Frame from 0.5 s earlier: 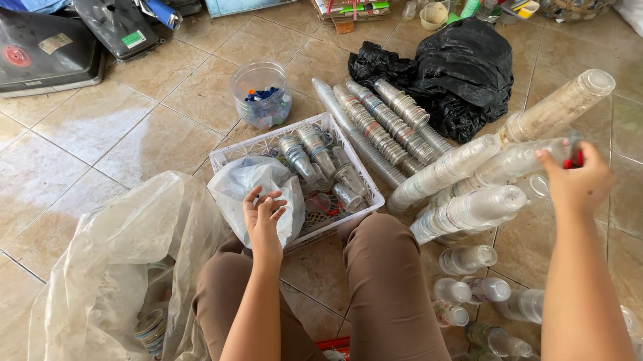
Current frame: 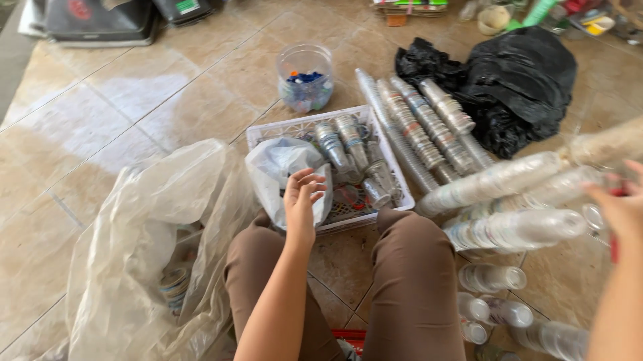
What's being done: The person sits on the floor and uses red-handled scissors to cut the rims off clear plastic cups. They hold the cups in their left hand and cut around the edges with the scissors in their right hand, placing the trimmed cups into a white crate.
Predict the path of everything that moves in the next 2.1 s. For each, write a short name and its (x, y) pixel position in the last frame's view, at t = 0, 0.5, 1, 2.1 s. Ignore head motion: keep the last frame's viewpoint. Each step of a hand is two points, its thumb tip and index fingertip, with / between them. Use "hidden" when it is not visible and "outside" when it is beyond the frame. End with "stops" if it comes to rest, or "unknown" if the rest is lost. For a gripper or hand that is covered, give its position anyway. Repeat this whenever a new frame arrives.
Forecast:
red-handled cutting tool: (615, 216) (551, 172) (379, 184) (366, 216)
left hand: (311, 184)/(312, 172) (317, 180)/(317, 168) (307, 175)/(307, 164) (260, 188)/(263, 178)
right hand: (588, 187)/(627, 161) (520, 109)/(510, 90) (358, 157)/(355, 159) (359, 197)/(359, 188)

